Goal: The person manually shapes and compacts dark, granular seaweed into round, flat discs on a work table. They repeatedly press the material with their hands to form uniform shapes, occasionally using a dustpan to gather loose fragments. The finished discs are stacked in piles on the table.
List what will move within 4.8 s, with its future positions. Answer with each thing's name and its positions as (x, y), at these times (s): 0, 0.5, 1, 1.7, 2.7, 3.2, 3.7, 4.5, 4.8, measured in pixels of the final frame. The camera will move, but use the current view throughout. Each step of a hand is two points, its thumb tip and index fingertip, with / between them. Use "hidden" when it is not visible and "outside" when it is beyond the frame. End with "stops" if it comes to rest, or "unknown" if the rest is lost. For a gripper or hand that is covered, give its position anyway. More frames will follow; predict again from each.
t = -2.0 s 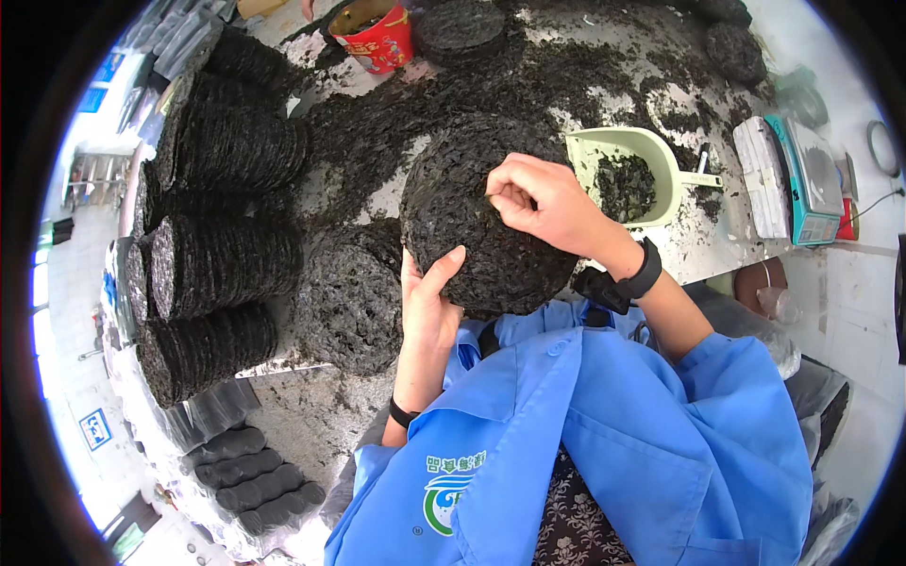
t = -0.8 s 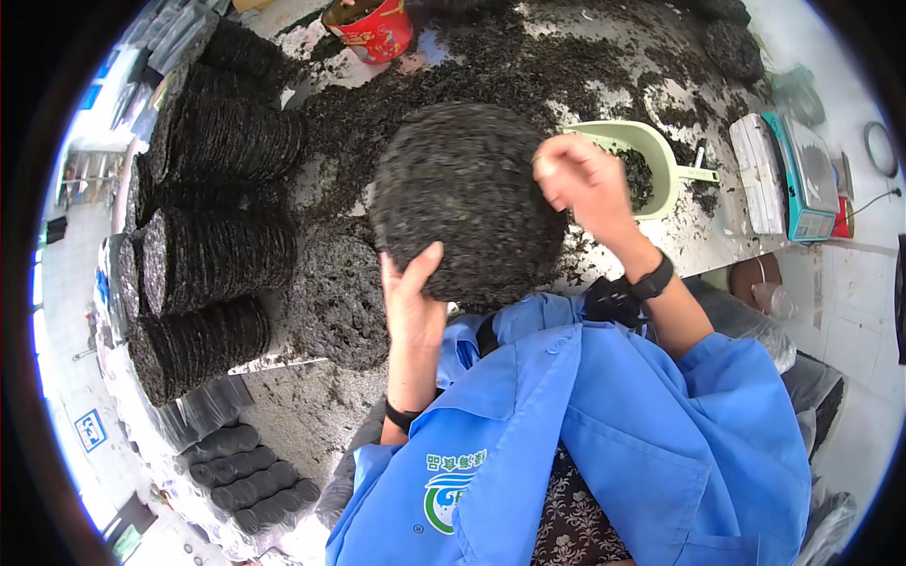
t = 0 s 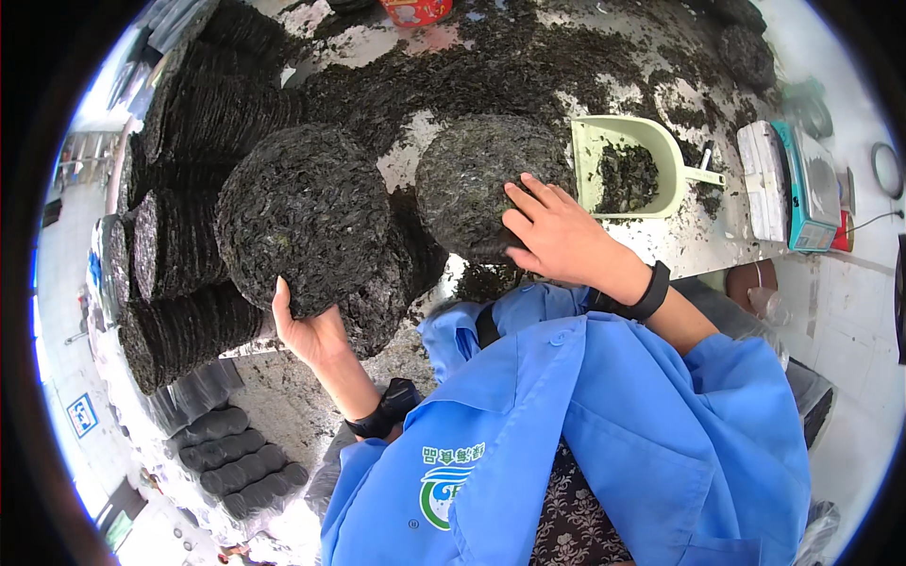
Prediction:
dark round seaweed disc bundle: (303, 219) (377, 182) (435, 174) (660, 110) (718, 111) (729, 135) (745, 143) (702, 117) (698, 91)
greenish-black round seaweed disc: (493, 187) (499, 153) (501, 178) (798, 180) (799, 179) (765, 136) (742, 149) (810, 184) (810, 184)
left hand: (275, 284)/(278, 259) (358, 232)/(372, 203) (384, 222)/(405, 195) (659, 98)/(615, 98) (724, 88)/(707, 90) (731, 108)/(718, 113) (745, 136)/(725, 127) (697, 107)/(675, 100) (697, 87)/(675, 80)
right hand: (514, 250)/(515, 217) (608, 136)/(587, 127) (599, 164)/(594, 184) (798, 209)/(787, 200) (797, 183)/(776, 172) (772, 177)/(765, 167) (745, 221)/(764, 184) (816, 218)/(818, 230) (772, 215)/(779, 217)

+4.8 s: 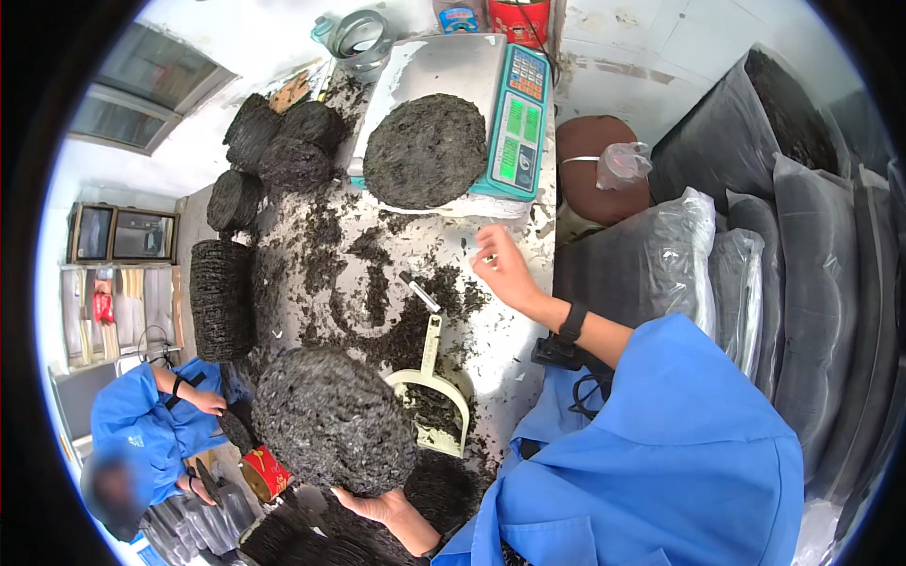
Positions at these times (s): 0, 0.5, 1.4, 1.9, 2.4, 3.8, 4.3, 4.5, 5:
dark round seaweed disc bundle: (334, 422) (338, 454) (398, 542) outside hidden hidden hidden hidden hidden
greenish-black round seaweed disc: (426, 151) (426, 149) (396, 544) (421, 563) outside outside stops
dark round seaweed disc: hidden hidden hidden hidden outside (383, 551) outside stops
left hand: (335, 486)/(331, 452) (343, 508)/(339, 482) (419, 563)/(394, 556) outside outside outside outside stops
right hand: (474, 258)/(479, 235) (430, 223)/(429, 183) (422, 549)/(414, 551) (426, 548)/(418, 543) (445, 559)/(433, 543) (385, 545)/(378, 535) outside/(407, 562) outside/(388, 556) outside

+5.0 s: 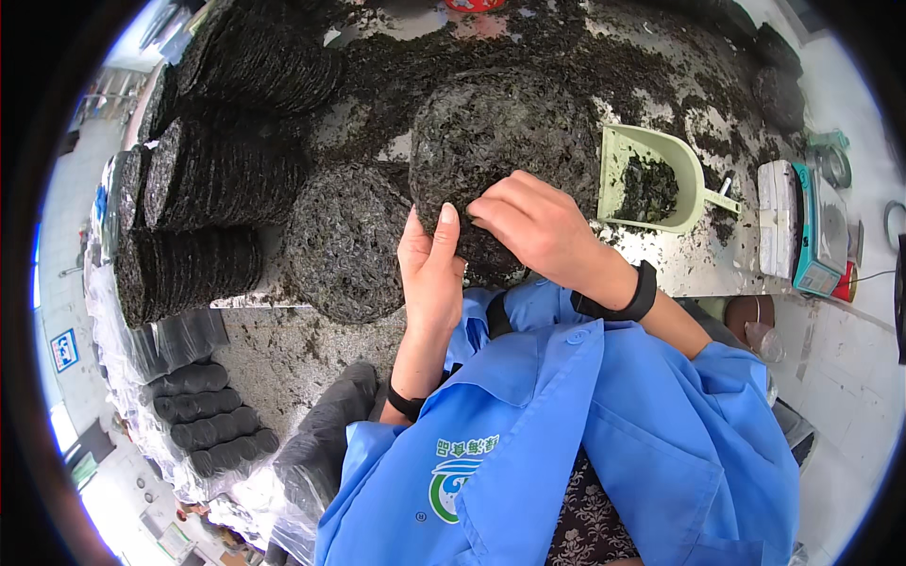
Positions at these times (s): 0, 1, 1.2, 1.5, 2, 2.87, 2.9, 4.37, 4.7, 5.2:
dark round seaweed disc: (504, 167) (529, 164) (532, 168) (529, 167) (508, 186) (349, 238) stops
dark round seaweed disc: hidden hidden hidden hidden hidden (527, 178) (527, 178) (527, 178) (527, 178) (547, 177)
left hand: (443, 210)/(446, 192) (467, 202)/(467, 174) (483, 203)/(482, 178) (471, 201)/(473, 175) (456, 256)/(479, 197) (267, 288)/(252, 271) (273, 280)/(251, 261) (532, 233)/(529, 177) (505, 202)/(483, 181) (493, 165)/(495, 158)
right hand: (493, 227)/(485, 213) (517, 222)/(516, 207) (519, 226)/(520, 218) (543, 212)/(545, 205) (560, 200)/(562, 186) (575, 222)/(575, 188) (556, 242)/(552, 191) (663, 173)/(662, 156) (571, 256)/(577, 186) (571, 253)/(576, 186)

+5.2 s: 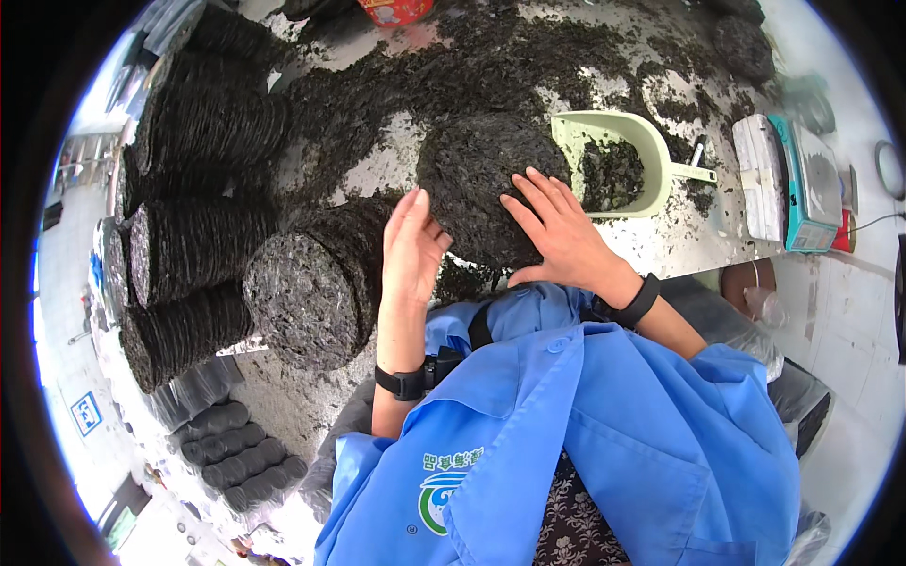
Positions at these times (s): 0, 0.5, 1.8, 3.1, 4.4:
dark round seaweed disc: (493, 187) (540, 120) (477, 174) (471, 136) (291, 303)
left hand: (421, 197)/(427, 186) (436, 199)/(443, 176) (434, 212)/(456, 199) (444, 200)/(456, 178) (266, 341)/(233, 325)
right hand: (521, 267)/(512, 198) (617, 139)/(603, 127) (539, 231)/(527, 199) (607, 140)/(612, 109) (505, 227)/(506, 217)

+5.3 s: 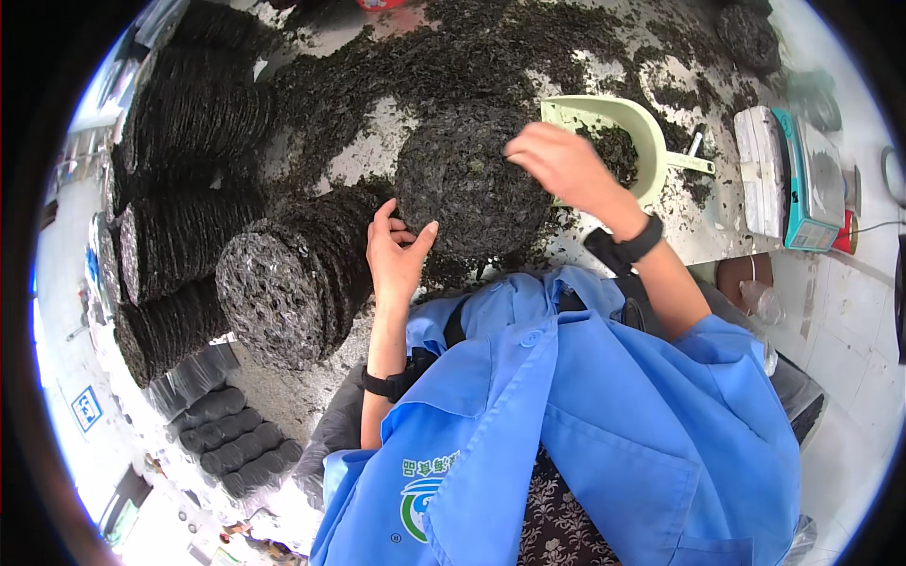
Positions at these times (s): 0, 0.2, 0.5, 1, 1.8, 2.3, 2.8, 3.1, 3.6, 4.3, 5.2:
dark round seaweed disc: (473, 181) (473, 181) (473, 181) (473, 181) (473, 181) (475, 180) (557, 67) (486, 124) (396, 164) (364, 191) (259, 297)
pale green plastic dustpan: (606, 151) (606, 151) (606, 151) (606, 151) (606, 151) (606, 151) (606, 151) (606, 151) (606, 151) (606, 151) (637, 160)
left hand: (434, 226)/(394, 203) (436, 228)/(397, 203) (438, 227)/(399, 202) (433, 226)/(397, 212) (433, 225)/(399, 217) (429, 216)/(402, 206) (414, 203)/(412, 178) (428, 206)/(412, 175) (409, 228)/(419, 186) (347, 276)/(346, 240) (292, 321)/(264, 306)
right hand: (525, 158)/(523, 149) (486, 168)/(487, 159) (484, 165)/(487, 162) (606, 142)/(609, 140) (566, 127)/(570, 122) (499, 265)/(486, 197) (610, 117)/(602, 106) (572, 133)/(550, 124) (510, 175)/(521, 139) (586, 145)/(586, 143) (681, 197)/(698, 182)

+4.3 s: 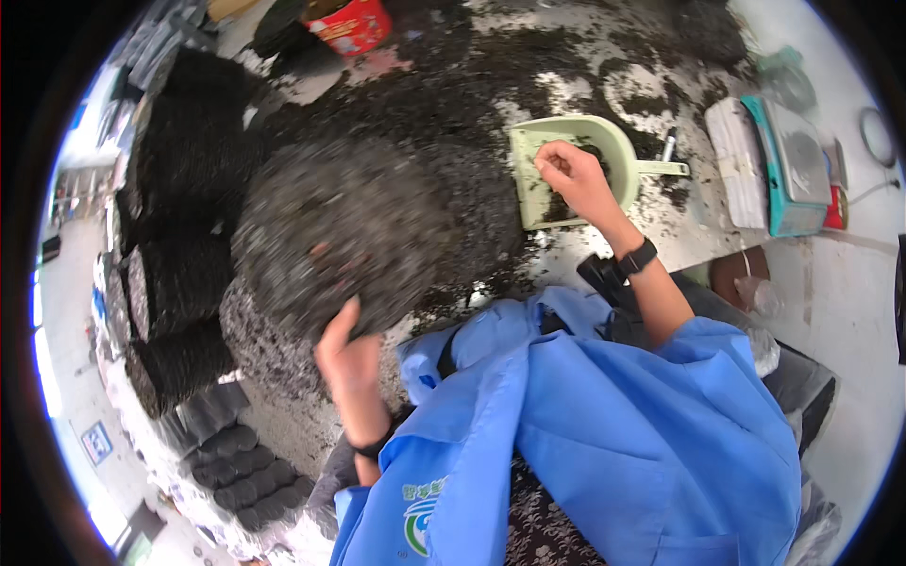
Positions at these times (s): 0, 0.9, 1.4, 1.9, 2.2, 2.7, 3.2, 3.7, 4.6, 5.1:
dark round seaweed disc: (344, 236) (259, 338) stops
pale green plastic dustpan: (573, 171) (610, 173) stops
left hand: (334, 313)/(331, 281) (288, 356)/(263, 343) (416, 253)/(380, 242) (425, 253)/(387, 239) (426, 253)/(390, 238) (427, 254)/(390, 240) (429, 252)/(394, 237) (428, 247)/(399, 234) (411, 237)/(433, 212) (390, 246)/(413, 210)
right hand: (544, 167)/(545, 165) (657, 202)/(672, 184) (476, 247)/(472, 235) (466, 244)/(465, 219) (465, 233)/(467, 218) (470, 217)/(464, 209) (467, 230)/(466, 208) (469, 220)/(465, 216) (469, 195)/(462, 187) (545, 142)/(538, 138)

